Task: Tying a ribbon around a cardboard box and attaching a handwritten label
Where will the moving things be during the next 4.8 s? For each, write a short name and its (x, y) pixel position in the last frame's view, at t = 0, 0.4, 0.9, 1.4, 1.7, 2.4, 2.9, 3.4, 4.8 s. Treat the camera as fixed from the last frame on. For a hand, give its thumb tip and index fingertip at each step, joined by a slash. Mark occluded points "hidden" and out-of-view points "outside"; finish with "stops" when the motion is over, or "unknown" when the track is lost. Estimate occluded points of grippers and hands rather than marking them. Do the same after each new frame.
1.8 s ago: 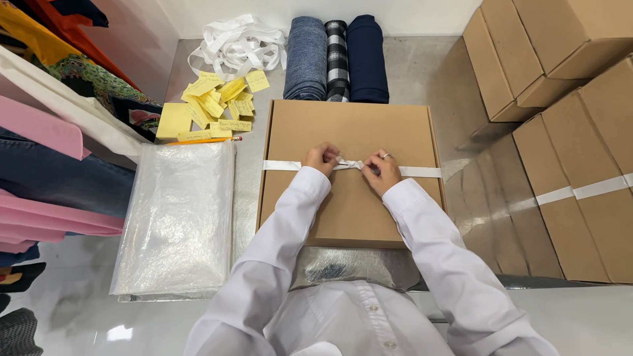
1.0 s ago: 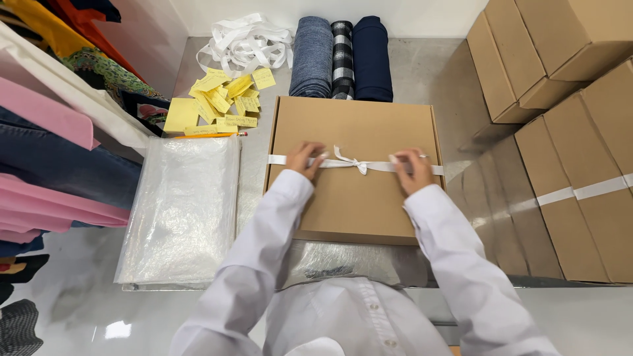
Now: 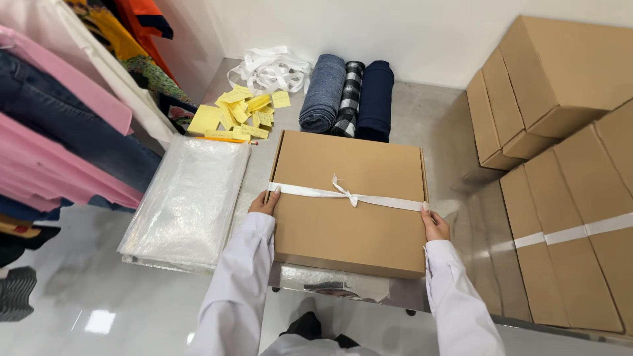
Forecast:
orange pencil: (226, 139) (226, 139) (226, 139) (213, 138) (218, 141) (284, 124) (286, 112) (294, 113) (293, 162)
yellow sticky note: (241, 133) (241, 133) (241, 133) (241, 133) (241, 133) (241, 133) (241, 133) (244, 133) (282, 174)
left hand: (282, 187)/(273, 188) (275, 187)/(271, 190) (186, 173)/(195, 172) (119, 148)/(132, 148) (119, 148)/(133, 149) (222, 158)/(221, 159) (219, 158)/(216, 157) (244, 140)/(238, 124) (272, 158)/(279, 153)
right hand: (417, 204)/(419, 208) (420, 204)/(432, 203) (329, 155)/(329, 151) (229, 146)/(225, 137) (231, 143)/(231, 138) (272, 123)/(268, 122) (283, 125)/(284, 128) (288, 134)/(280, 131) (280, 177)/(290, 163)

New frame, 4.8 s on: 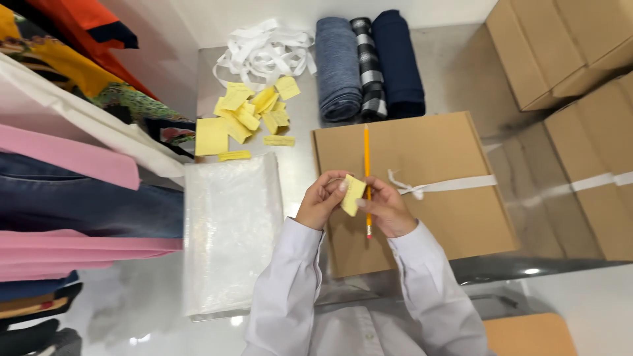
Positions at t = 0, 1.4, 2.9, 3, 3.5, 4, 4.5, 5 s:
orange pencil: (367, 181) (468, 155) (280, 87) (279, 86) (275, 82) (277, 75) (272, 76) (287, 105)
yellow paper label: (234, 155) (234, 155) (250, 158) (251, 159) (253, 137) (258, 145) (240, 135) (266, 137)
yellow sticky note: (352, 195) (418, 170) (281, 117) (280, 118) (278, 107) (276, 101) (271, 110) (271, 110)
left hand: (345, 185)/(348, 175) (439, 181)/(426, 162) (248, 157)/(240, 145) (250, 158)/(245, 148) (242, 136)/(240, 123) (249, 142)/(249, 141) (244, 134)/(242, 138) (252, 131)/(251, 131)
right hand: (356, 202)/(358, 181) (442, 169)/(440, 165) (279, 120)/(280, 100) (283, 114)/(279, 97) (279, 103)/(277, 95) (280, 96)/(278, 86) (274, 99)/(273, 91) (275, 122)/(291, 117)

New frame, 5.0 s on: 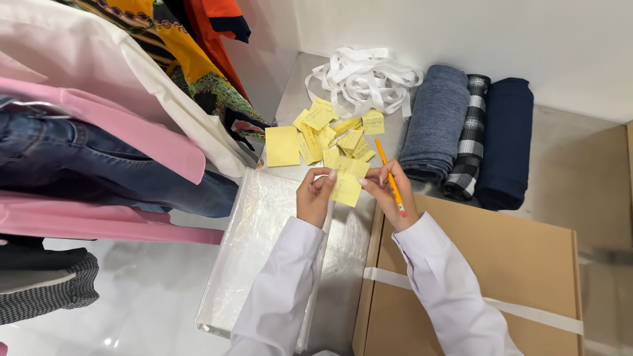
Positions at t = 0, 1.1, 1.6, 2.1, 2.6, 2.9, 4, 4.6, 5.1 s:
orange pencil: (390, 177) outside outside outside outside outside outside outside outside
yellow paper label: (345, 188) outside outside outside outside outside outside outside outside
left hand: (332, 174)/(329, 172) outside outside outside/(579, 345) outside/(563, 335) outside outside (555, 352)/(547, 333) (551, 342)/(545, 340)
right hand: (362, 179)/(382, 179) outside outside outside outside outside outside outside outside

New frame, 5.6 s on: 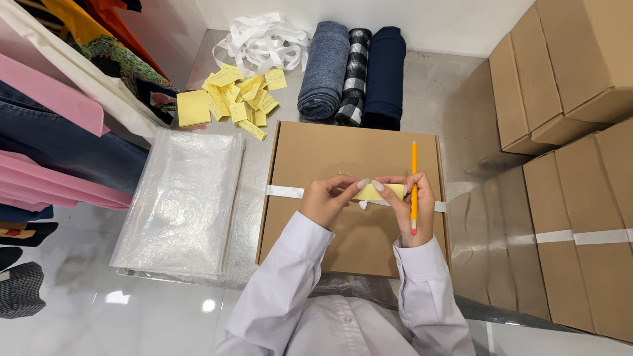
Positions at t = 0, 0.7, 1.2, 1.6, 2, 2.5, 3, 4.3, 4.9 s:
orange pencil: (414, 187) (409, 192) (415, 193) (412, 198) (417, 189) (423, 179) (439, 178) (426, 175) (418, 162)
yellow paper label: (378, 192) (374, 197) (371, 193) (375, 198) (371, 192) (365, 187) (376, 179) (373, 170) (370, 169)
left hand: (363, 185)/(362, 182) (363, 193)/(363, 189) (360, 189)/(361, 187) (369, 195)/(373, 196) (355, 188)/(359, 189) (351, 179)/(353, 176) (367, 174)/(364, 173) (374, 193)/(378, 184) (373, 193)/(377, 185)
right hand: (379, 184)/(408, 189) (369, 188)/(402, 193) (383, 180)/(407, 193) (381, 183)/(403, 201) (384, 180)/(408, 192) (388, 179)/(411, 181) (423, 169)/(433, 181) (379, 161)/(386, 161) (369, 153)/(379, 164)

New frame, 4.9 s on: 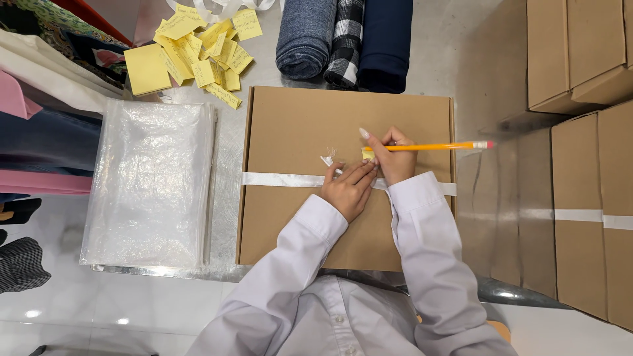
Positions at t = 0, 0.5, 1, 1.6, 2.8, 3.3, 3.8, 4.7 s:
right hand: (366, 134)/(378, 148) (372, 144)/(383, 151) (371, 144)/(380, 154) (371, 143)/(381, 153) (376, 142)/(386, 153) (379, 143)/(387, 154) (383, 141)/(390, 152) (385, 145)/(395, 156)

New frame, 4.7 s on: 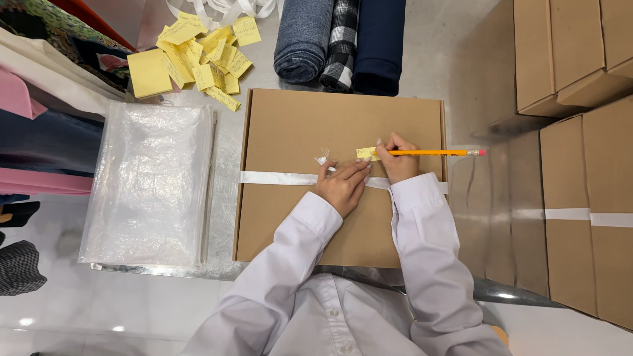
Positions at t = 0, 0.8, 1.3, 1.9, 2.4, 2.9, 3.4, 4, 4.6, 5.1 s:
orange pencil: (429, 152) (431, 154) (434, 154) (433, 155) (436, 155) (443, 165) (422, 151) (425, 153) (419, 152) (418, 154)
left hand: (364, 179)/(370, 171) (364, 180)/(370, 171) (365, 179)/(370, 172) (364, 179)/(369, 172) (364, 180)/(369, 171) (364, 180)/(370, 172) (350, 169)/(352, 158) stops
right hand: (379, 145)/(388, 155) (385, 142)/(391, 153) (388, 141)/(393, 152) (391, 140)/(396, 152) (394, 140)/(397, 151) (386, 131)/(399, 136) (372, 147)/(380, 157) (375, 146)/(382, 155) (369, 148)/(377, 158) (367, 147)/(374, 156)

